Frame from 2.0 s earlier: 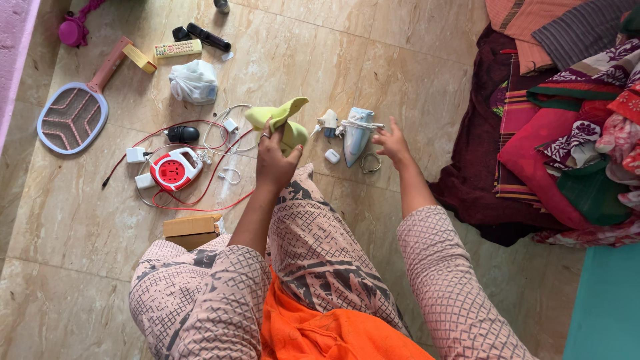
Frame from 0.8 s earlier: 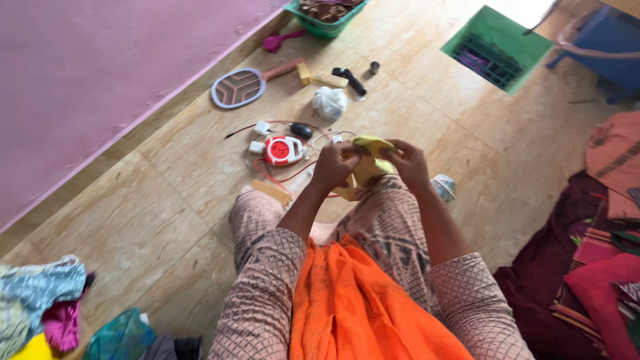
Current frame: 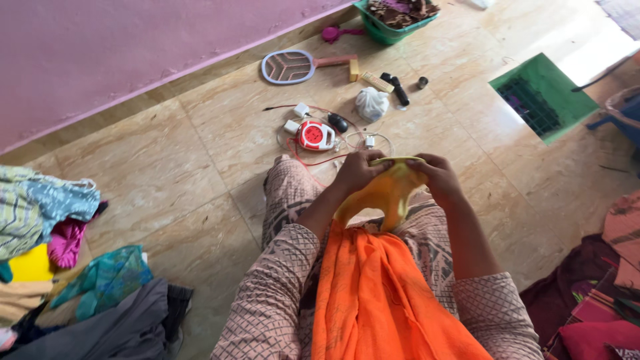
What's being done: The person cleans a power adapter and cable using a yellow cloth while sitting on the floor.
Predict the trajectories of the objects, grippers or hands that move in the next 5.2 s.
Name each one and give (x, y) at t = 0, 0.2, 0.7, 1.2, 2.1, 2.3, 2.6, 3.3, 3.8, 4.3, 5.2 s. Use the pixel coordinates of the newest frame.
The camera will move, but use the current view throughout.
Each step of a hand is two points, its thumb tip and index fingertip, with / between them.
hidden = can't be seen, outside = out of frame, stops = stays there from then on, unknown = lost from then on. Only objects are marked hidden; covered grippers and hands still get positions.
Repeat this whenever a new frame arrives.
yellow cloth: (385, 190) (393, 193) (388, 206) (369, 225) (354, 219) (354, 219) (354, 219) (373, 214) (370, 213) (379, 213) (407, 206)
short white USB cable: (338, 165) (338, 165) (338, 165) (338, 165) (338, 220) (335, 216) (328, 193) (351, 193) (369, 193) (375, 198) (397, 219)
left hand: (390, 164)/(387, 162) (387, 170)/(381, 166) (375, 194)/(376, 189) (354, 209)/(349, 198) (334, 200)/(331, 191) (334, 198)/(329, 191) (326, 192)/(321, 191) (339, 179)/(352, 183) (364, 192)/(366, 188) (379, 204)/(376, 190) (382, 231)/(374, 215)
right hand: (411, 161)/(406, 163) (415, 169)/(407, 169) (408, 184)/(402, 181) (378, 214)/(377, 215) (334, 228)/(337, 226) (333, 222)/(335, 223) (335, 197)/(336, 195) (391, 197)/(388, 197) (389, 200)/(383, 198) (394, 204)/(386, 198) (439, 198)/(431, 194)

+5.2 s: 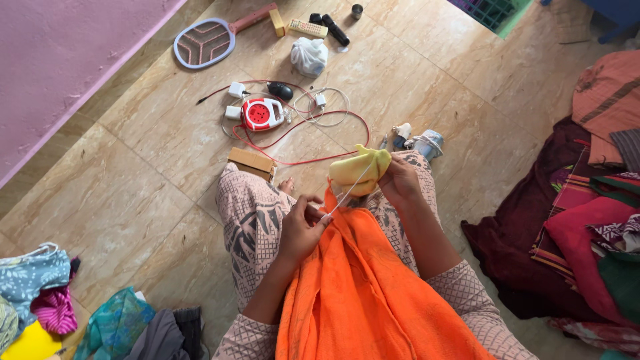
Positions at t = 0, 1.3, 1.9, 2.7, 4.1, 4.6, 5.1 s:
yellow cloth: (360, 169) (348, 189) (347, 193) (350, 202) (343, 197) (334, 193) (348, 196)
short white USB cable: (351, 189) (334, 183) (341, 190) (347, 200) (342, 197) (347, 198) (335, 209)
left hand: (330, 217)/(318, 203) (331, 185)/(332, 178) (338, 195)/(335, 191) (344, 206)/(343, 201) (338, 207)/(338, 205) (345, 208)/(345, 199) (336, 211)/(330, 197)
right hand: (386, 156)/(377, 153) (363, 177)/(352, 174) (355, 185)/(349, 180) (360, 187)/(351, 192) (361, 203)/(348, 191) (360, 199)/(348, 191) (382, 173)/(370, 184)

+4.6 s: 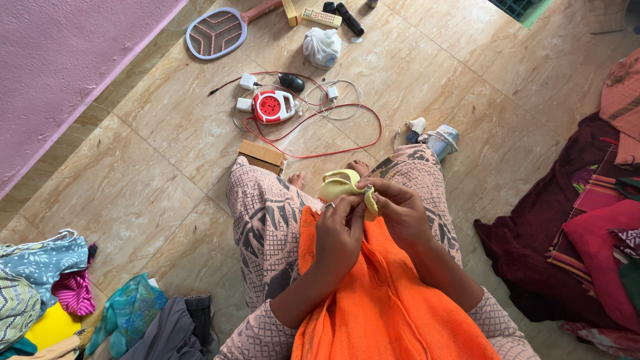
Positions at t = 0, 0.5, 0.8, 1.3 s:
yellow cloth: (350, 188) (363, 191) stops
short white USB cable: (364, 194) (352, 205) (357, 203) (352, 192)
left hand: (362, 204)/(362, 195) (352, 207)/(347, 192) (358, 207)/(354, 190) (377, 211)/(367, 198)
right hand: (377, 196)/(365, 187) (400, 170)/(387, 181) (381, 185)/(372, 181) (387, 171)/(378, 175)

